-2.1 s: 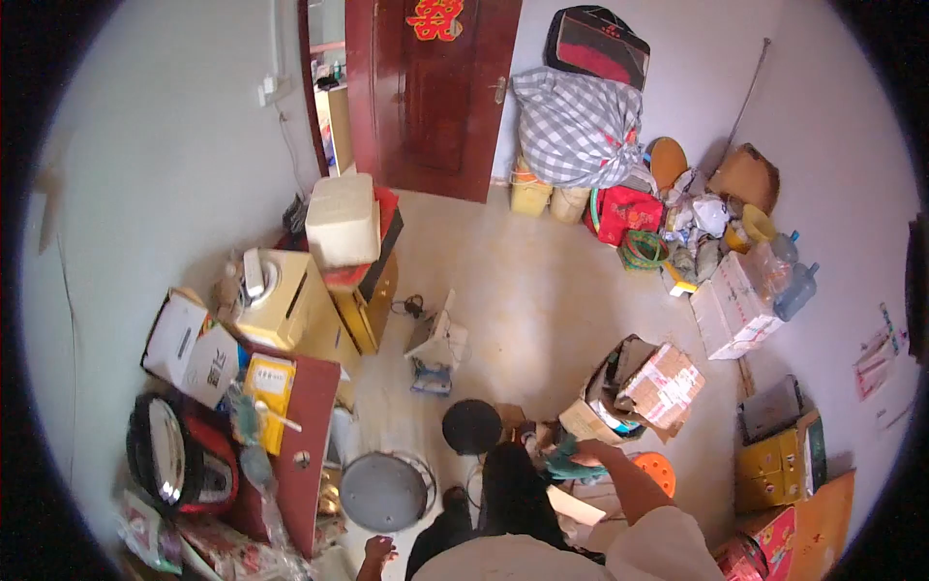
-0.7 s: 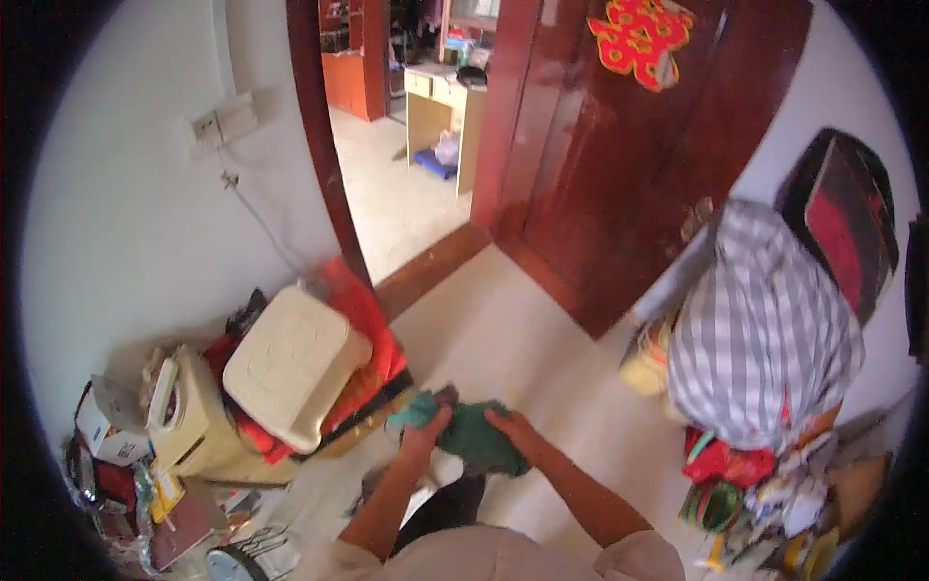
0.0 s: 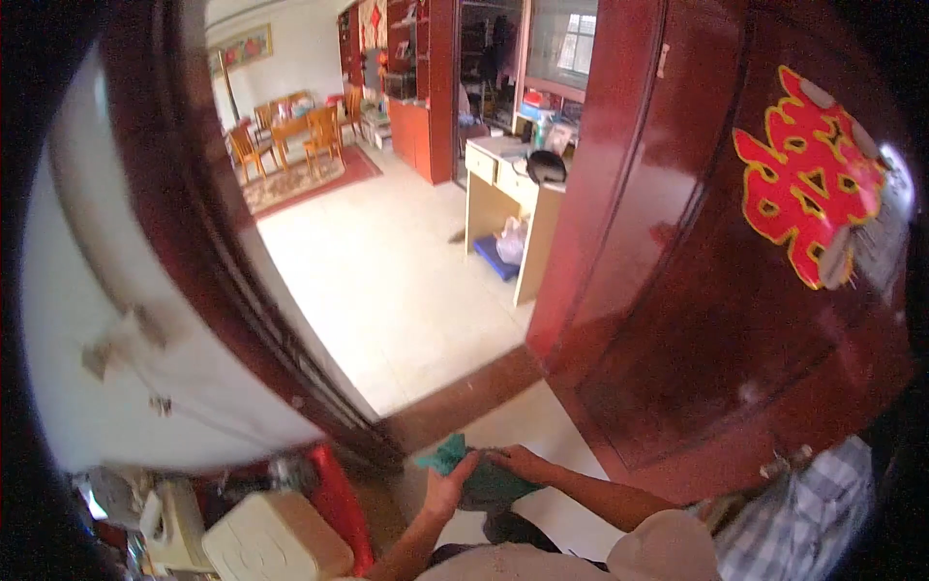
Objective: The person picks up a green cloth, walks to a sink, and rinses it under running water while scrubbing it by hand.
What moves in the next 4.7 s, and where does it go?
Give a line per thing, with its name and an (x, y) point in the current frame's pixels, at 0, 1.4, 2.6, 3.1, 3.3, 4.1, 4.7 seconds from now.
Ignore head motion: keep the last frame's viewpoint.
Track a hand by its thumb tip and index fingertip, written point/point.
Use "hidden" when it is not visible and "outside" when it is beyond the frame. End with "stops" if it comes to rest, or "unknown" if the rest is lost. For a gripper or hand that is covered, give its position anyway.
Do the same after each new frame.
green and gray cloth bundle: (479, 476) (381, 199) (458, 138) (509, 142) (537, 147) (608, 161) (668, 215)
left hand: (475, 455)/(473, 452) (373, 163)/(374, 165) (464, 113)/(464, 117) (514, 119)/(516, 123) (542, 119)/(545, 123) (616, 146)/(617, 151) (680, 180)/(680, 184)
right hand: (489, 456)/(486, 458) (396, 181)/(394, 185) (475, 139)/(475, 144) (520, 139)/(521, 144) (541, 150)/(541, 153) (602, 176)/(601, 179) (652, 213)/(648, 214)

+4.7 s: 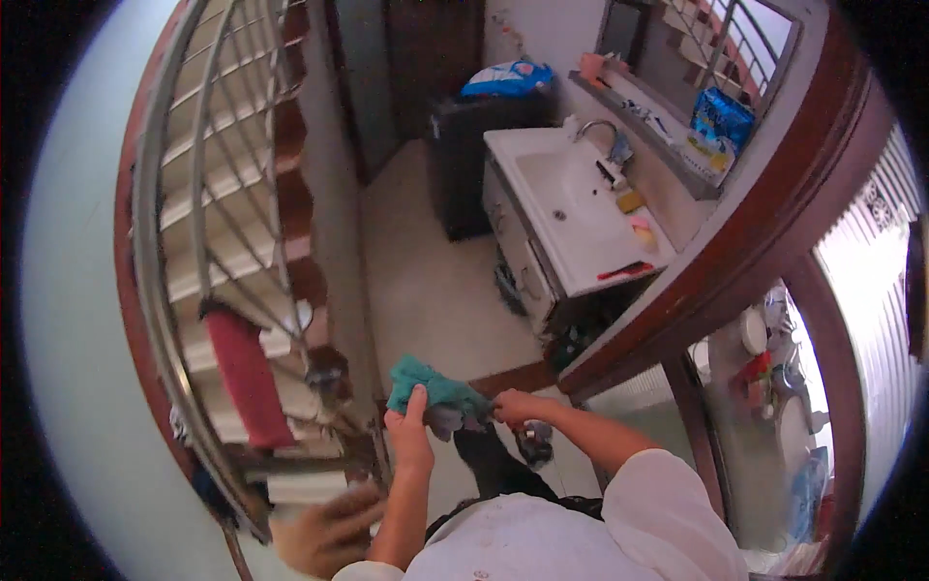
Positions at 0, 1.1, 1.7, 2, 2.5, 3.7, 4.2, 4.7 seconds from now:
green and gray cloth bundle: (438, 395) (563, 205) (563, 205) (560, 205) (558, 176) (562, 208) (572, 224) (596, 235)
left hand: (418, 389)/(424, 382) (529, 182)/(532, 189) (532, 176)/(533, 183) (535, 183)/(536, 187) (545, 191)/(548, 190) (528, 186)/(531, 184) stops
right hand: (496, 414)/(502, 420) (616, 186)/(625, 191) (631, 188)/(636, 181) (549, 222)/(553, 217) (569, 185)/(568, 188) (538, 209)/(541, 214) (553, 223)/(555, 231) (568, 233)/(571, 239)

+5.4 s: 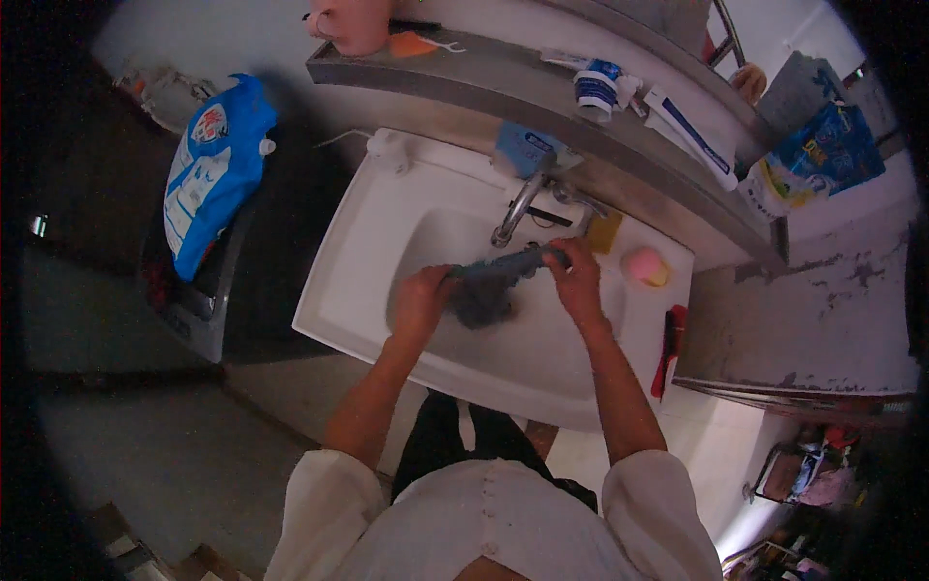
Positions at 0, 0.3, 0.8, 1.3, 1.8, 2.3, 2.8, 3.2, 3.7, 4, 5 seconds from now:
green and gray cloth bundle: (486, 288) (475, 315) (485, 304) (484, 305) (471, 302) (471, 285) (484, 301) (484, 289) (496, 304) (480, 297) (488, 303)
chrome faucet handle: (579, 199) (579, 199) (564, 203) (562, 190) stops
left hand: (453, 291)/(450, 277) (447, 317)/(449, 310) (478, 275)/(478, 271) (468, 301)/(471, 289) (452, 315)/(450, 293) (455, 301)/(462, 288) (457, 298)/(465, 281) (460, 322)/(462, 303) (461, 298)/(465, 287) (450, 302)/(459, 283) (487, 288)/(475, 274)
right hand: (541, 266)/(544, 254) (540, 286)/(545, 277) (563, 218)/(562, 218) (514, 305)/(514, 288) (484, 299)/(489, 291) (521, 291)/(526, 286) (513, 308)/(510, 300) (516, 310)/(517, 295) (527, 292)/(526, 293) (499, 291)/(498, 287) (498, 275)/(483, 280)

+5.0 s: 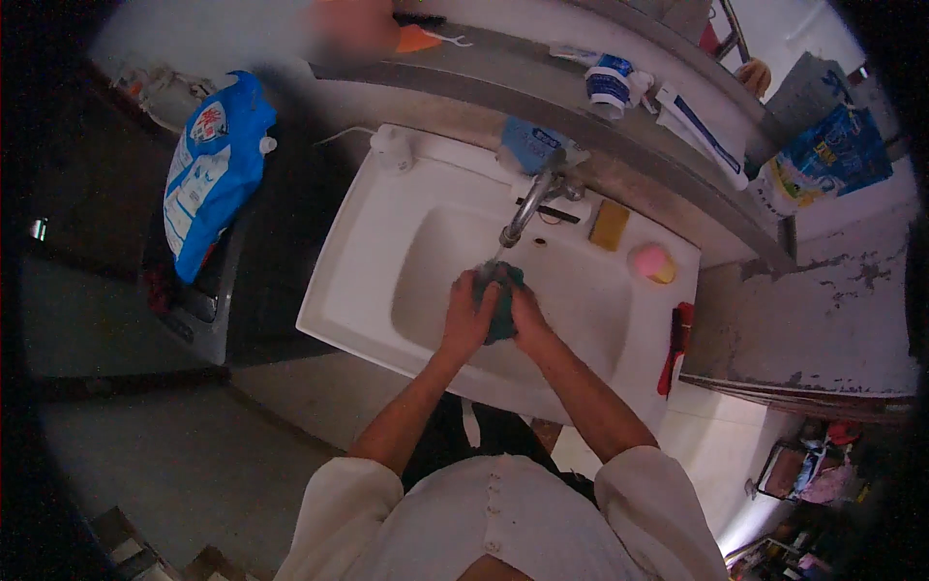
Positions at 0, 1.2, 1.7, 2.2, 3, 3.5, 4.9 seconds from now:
green and gray cloth bundle: (496, 302) (469, 302) (491, 309) (475, 310) (498, 313) (509, 302) (487, 275)
left hand: (494, 286)/(482, 271) (461, 297)/(466, 293) (475, 303)/(476, 293) (463, 317)/(457, 311) (484, 298)/(481, 282) (528, 333)/(529, 317) (455, 258)/(456, 253)
right hand: (505, 272)/(490, 278) (493, 313)/(488, 308) (510, 297)/(505, 289) (490, 312)/(491, 301) (509, 292)/(499, 287) (527, 305)/(514, 302) (514, 271)/(524, 252)

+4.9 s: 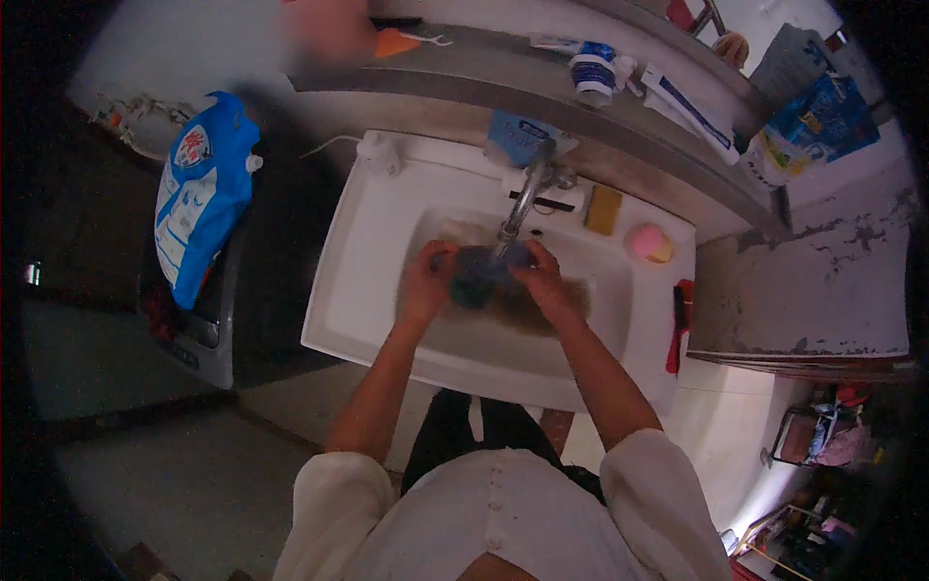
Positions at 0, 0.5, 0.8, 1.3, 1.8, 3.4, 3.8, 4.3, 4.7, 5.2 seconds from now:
green and gray cloth bundle: (483, 273) (447, 300) (484, 279) (464, 254) (470, 293) (484, 281) (477, 297) (461, 285) (460, 290) (476, 276)
left hand: (450, 259)/(450, 254) (415, 277)/(424, 262) (466, 292)/(465, 271) (471, 261)/(462, 253) (457, 278)/(450, 271) (475, 247)/(471, 254) (467, 273)/(461, 272) (419, 262)/(421, 253) (448, 277)/(439, 247) (520, 289)/(513, 275)
right hand: (510, 266)/(518, 246) (486, 328)/(482, 313) (504, 275)/(495, 262) (505, 300)/(509, 293) (498, 297)/(503, 287) (493, 253)/(492, 253) (473, 292)/(470, 273) (486, 294)/(484, 279) (503, 296)/(492, 275) (525, 273)/(517, 271)

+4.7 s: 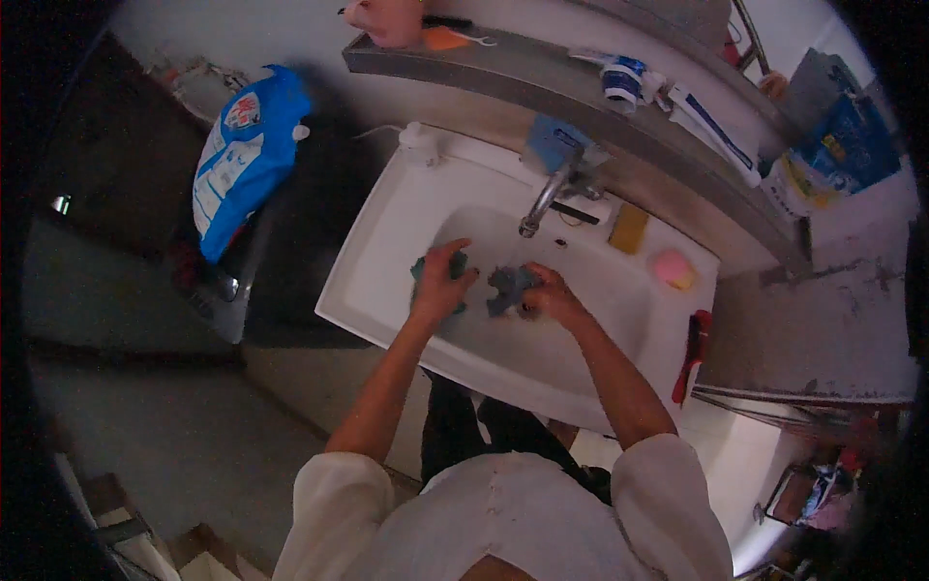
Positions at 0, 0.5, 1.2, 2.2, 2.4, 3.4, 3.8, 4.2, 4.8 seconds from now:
green and gray cloth bundle: (479, 286) (497, 276) (506, 280) (510, 310) (516, 296) (474, 284) (505, 294) (522, 287) (493, 284)
left hand: (469, 270)/(465, 240) (538, 292)/(532, 279) (513, 284)/(507, 267) (501, 286)/(501, 266) (500, 281)/(500, 275) (440, 283)/(439, 273) (489, 284)/(491, 260) (537, 298)/(527, 289) (452, 297)/(452, 293)
right hand: (521, 299)/(513, 278) (545, 281)/(538, 279) (532, 241)/(506, 252) (507, 278)/(508, 259) (545, 262)/(546, 243) (488, 307)/(499, 290) (514, 286)/(508, 278) (564, 269)/(539, 276) (511, 281)/(513, 274)

